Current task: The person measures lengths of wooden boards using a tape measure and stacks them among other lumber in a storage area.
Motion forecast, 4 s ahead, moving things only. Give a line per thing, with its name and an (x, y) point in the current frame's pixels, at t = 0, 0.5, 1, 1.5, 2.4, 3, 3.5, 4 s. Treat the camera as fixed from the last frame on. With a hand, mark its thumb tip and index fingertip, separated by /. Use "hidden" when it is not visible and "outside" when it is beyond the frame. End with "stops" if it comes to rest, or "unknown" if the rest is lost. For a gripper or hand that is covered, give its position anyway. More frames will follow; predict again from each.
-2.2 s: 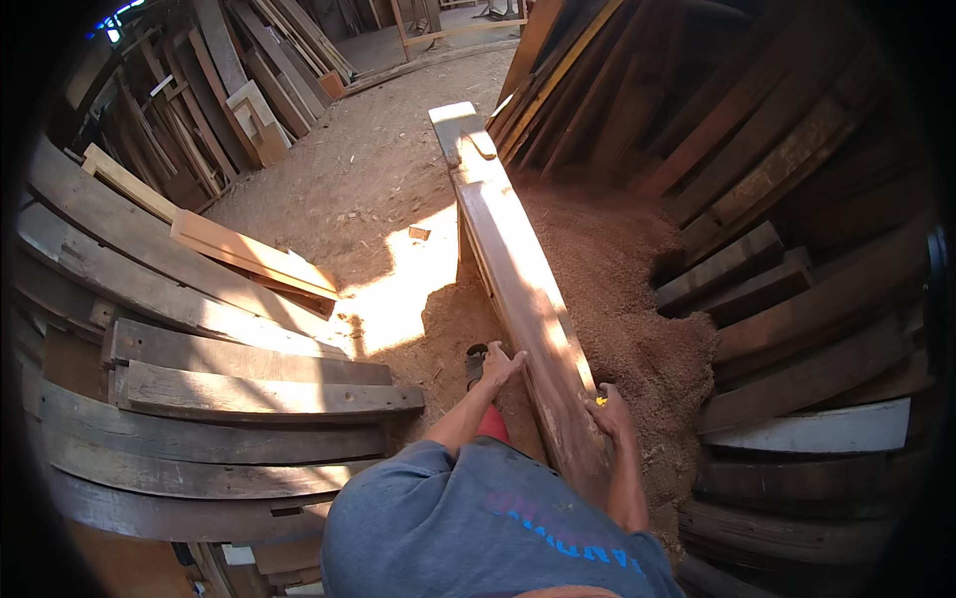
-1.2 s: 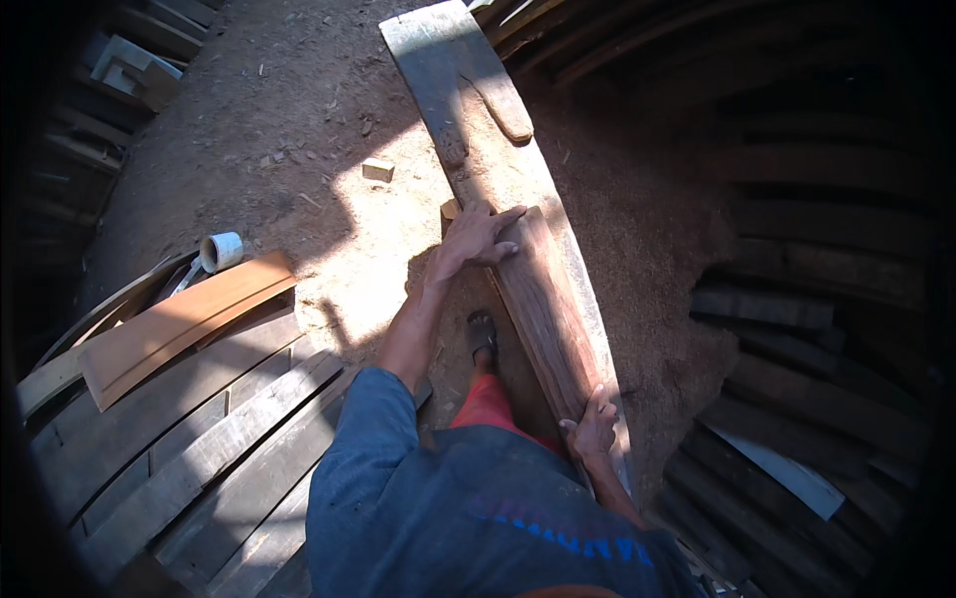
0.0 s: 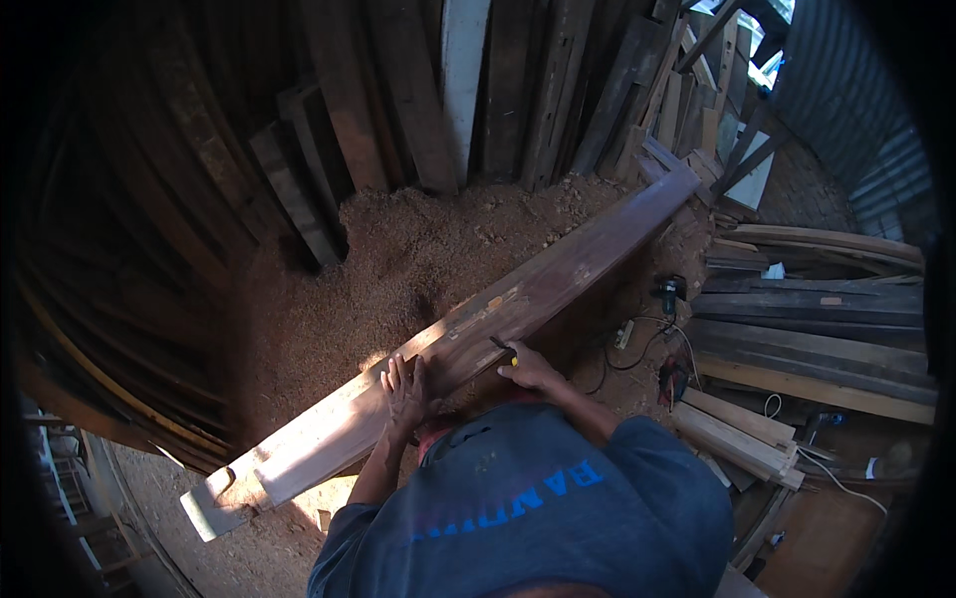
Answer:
long reddish-brown wooden plank: (478, 332) (520, 301) (549, 287) (569, 269) (583, 265) (563, 262) (559, 272) (550, 280)
yellow and black tape measure: (511, 360) (578, 357) (592, 311) (615, 280) (625, 268) (594, 277) (599, 286) (601, 286)
left hand: (439, 402)/(419, 358) (511, 354)/(495, 307) (512, 339)/(489, 300) (541, 305)/(514, 278) (541, 322)/(521, 290) (493, 332)/(468, 312) (478, 330)/(465, 327) (497, 308)/(465, 313)
right hand: (500, 371)/(511, 342) (574, 340)/(578, 328) (592, 287)/(590, 295) (615, 255)/(613, 265) (625, 247)/(625, 253) (603, 251)/(593, 263) (602, 261)/(596, 273) (603, 264)/(600, 270)

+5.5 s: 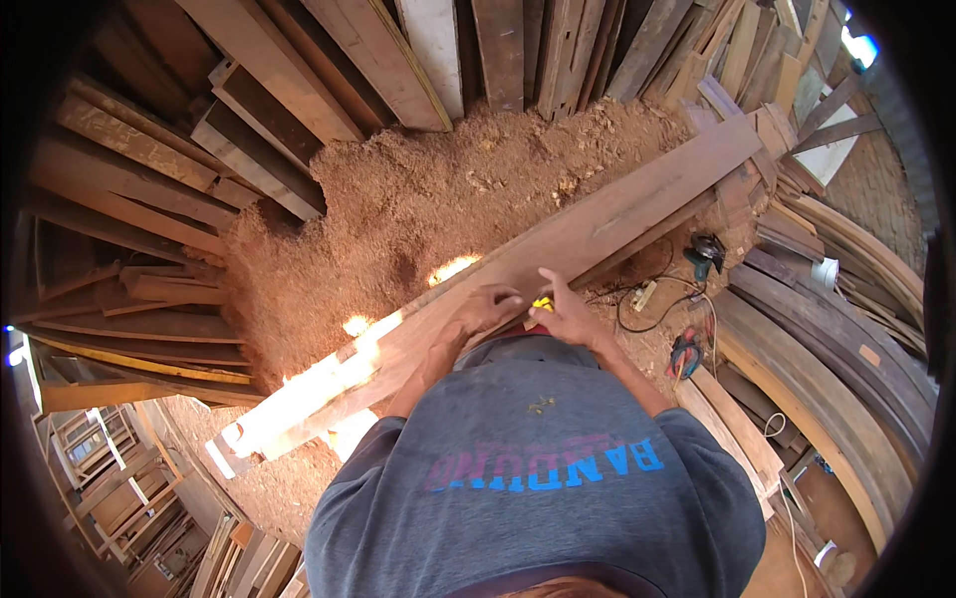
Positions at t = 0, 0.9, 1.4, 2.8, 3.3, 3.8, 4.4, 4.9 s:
long reddish-brown wooden plank: (478, 296) (478, 296) (478, 296) (478, 296) (478, 296) (478, 296) (550, 253) (492, 290)
yellow and black tape measure: (541, 308) (584, 321) (581, 320) (718, 218) (719, 220) (715, 211) (635, 163) (577, 185)
left hand: (518, 301)/(515, 297) (527, 235)/(524, 236) (523, 234)/(520, 235) (667, 144)/(663, 145) (661, 147)/(657, 150) (660, 149)/(649, 149) (525, 262)/(533, 271) (461, 326)/(468, 323)
right hand: (535, 311)/(546, 272) (573, 327)/(587, 303) (569, 325)/(583, 304) (715, 217)/(716, 209) (716, 218)/(718, 210) (712, 211)/(714, 200) (632, 178)/(627, 150) (570, 198)/(576, 174)

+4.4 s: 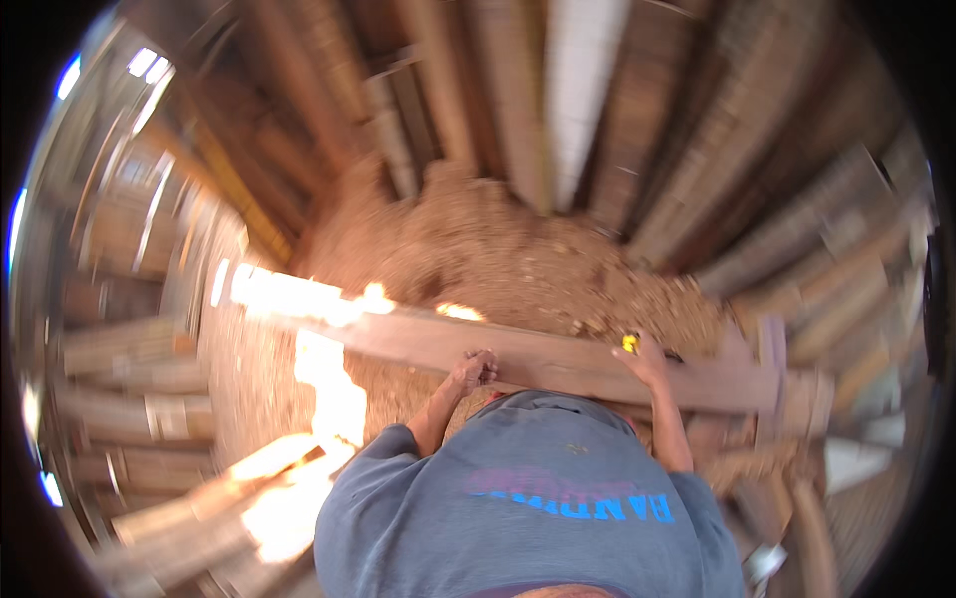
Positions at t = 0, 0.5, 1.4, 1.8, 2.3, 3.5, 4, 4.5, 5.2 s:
long reddish-brown wooden plank: (515, 359) (475, 350) (473, 345) (471, 339) (495, 343) (545, 344) (542, 344) (534, 359) (449, 331)
yellow and black tape measure: (630, 344) (580, 328) (585, 342) (588, 335) (578, 326) (624, 392) (598, 394) (594, 408) (546, 368)
left hand: (492, 350)/(492, 361) (425, 355)/(435, 359) (423, 345)/(423, 350) (434, 346)/(429, 345) (459, 355)/(463, 336) (481, 318)/(468, 307) (486, 314)/(478, 314) (482, 327)/(465, 324) (510, 351)/(512, 346)
right hand: (614, 353)/(636, 330) (564, 333)/(589, 320) (575, 352)/(596, 336) (579, 344)/(597, 333) (568, 332)/(588, 323) (628, 381)/(635, 384) (618, 374)/(609, 380) (616, 386)/(606, 393) (532, 360)/(558, 342)

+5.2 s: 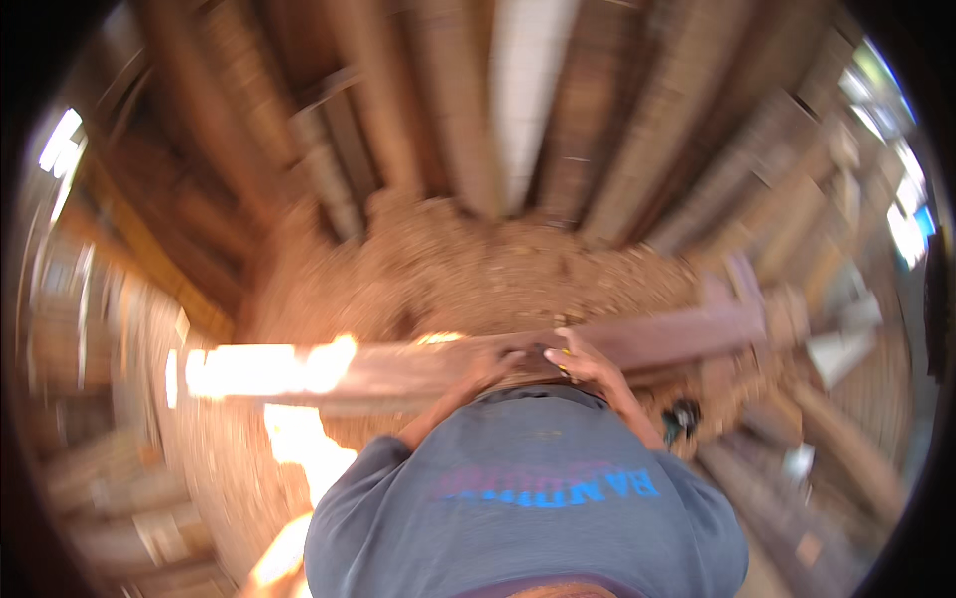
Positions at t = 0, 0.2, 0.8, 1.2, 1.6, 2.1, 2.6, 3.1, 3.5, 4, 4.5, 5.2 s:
yellow and black tape measure: (565, 362) (534, 352) (575, 351) (514, 356) (563, 356) (468, 347) (524, 343) (690, 330) (756, 317) stops
left hand: (523, 356)/(519, 352) (527, 355)/(529, 356) (329, 371)/(334, 368) (444, 347)/(452, 349) (322, 361)/(329, 360) (382, 345)/(386, 344) (413, 337)/(404, 341) (578, 345)/(571, 323) (598, 334)/(592, 329) stops
right hand: (552, 358)/(565, 335) (522, 355)/(530, 312) (572, 363)/(568, 349) (511, 366)/(506, 352) (561, 366)/(554, 351) (464, 358)/(465, 346) (516, 355)/(514, 339) (691, 336)/(684, 320) (756, 323)/(753, 307) stops

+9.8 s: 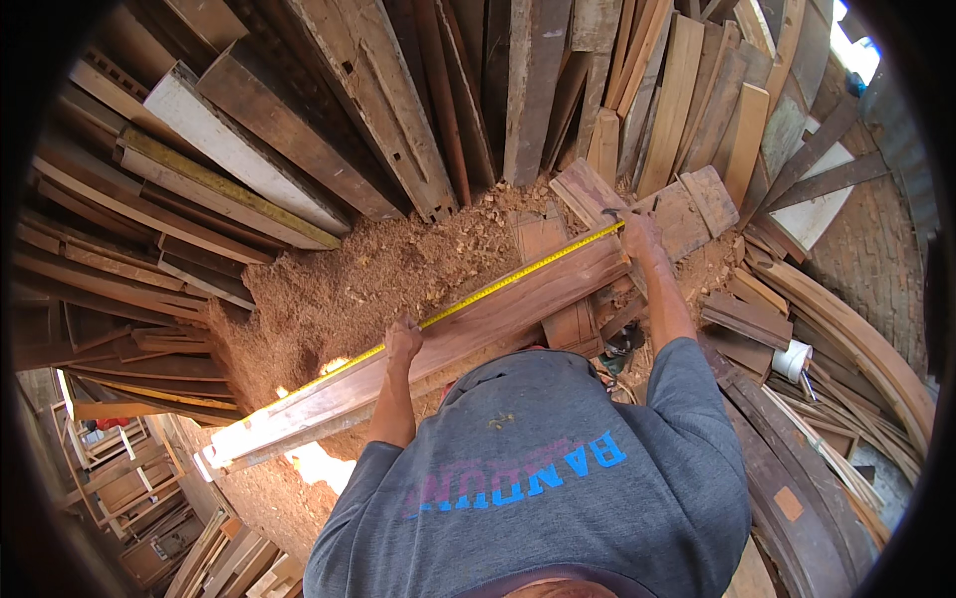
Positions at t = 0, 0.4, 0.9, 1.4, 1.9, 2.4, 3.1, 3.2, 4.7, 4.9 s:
yellow and black tape measure: (621, 224) (621, 224) (621, 224) (622, 224) (621, 224) (622, 224) (623, 224) (623, 223) (635, 211) (641, 212)
left hand: (417, 328)/(412, 326) (417, 328)/(413, 326) (417, 329)/(413, 327) (418, 328)/(414, 327) (417, 328)/(413, 325) (416, 329)/(413, 325) (416, 328)/(412, 325) (416, 328)/(412, 324) (430, 325)/(425, 316) (431, 320)/(426, 311)
right hand: (627, 248)/(622, 215) (630, 232)/(622, 216) (630, 232)/(621, 216) (630, 231)/(621, 217) (631, 231)/(622, 215) (631, 231)/(622, 216) (631, 230)/(623, 215) (630, 230)/(622, 216) (635, 218)/(629, 203) (640, 218)/(634, 204)

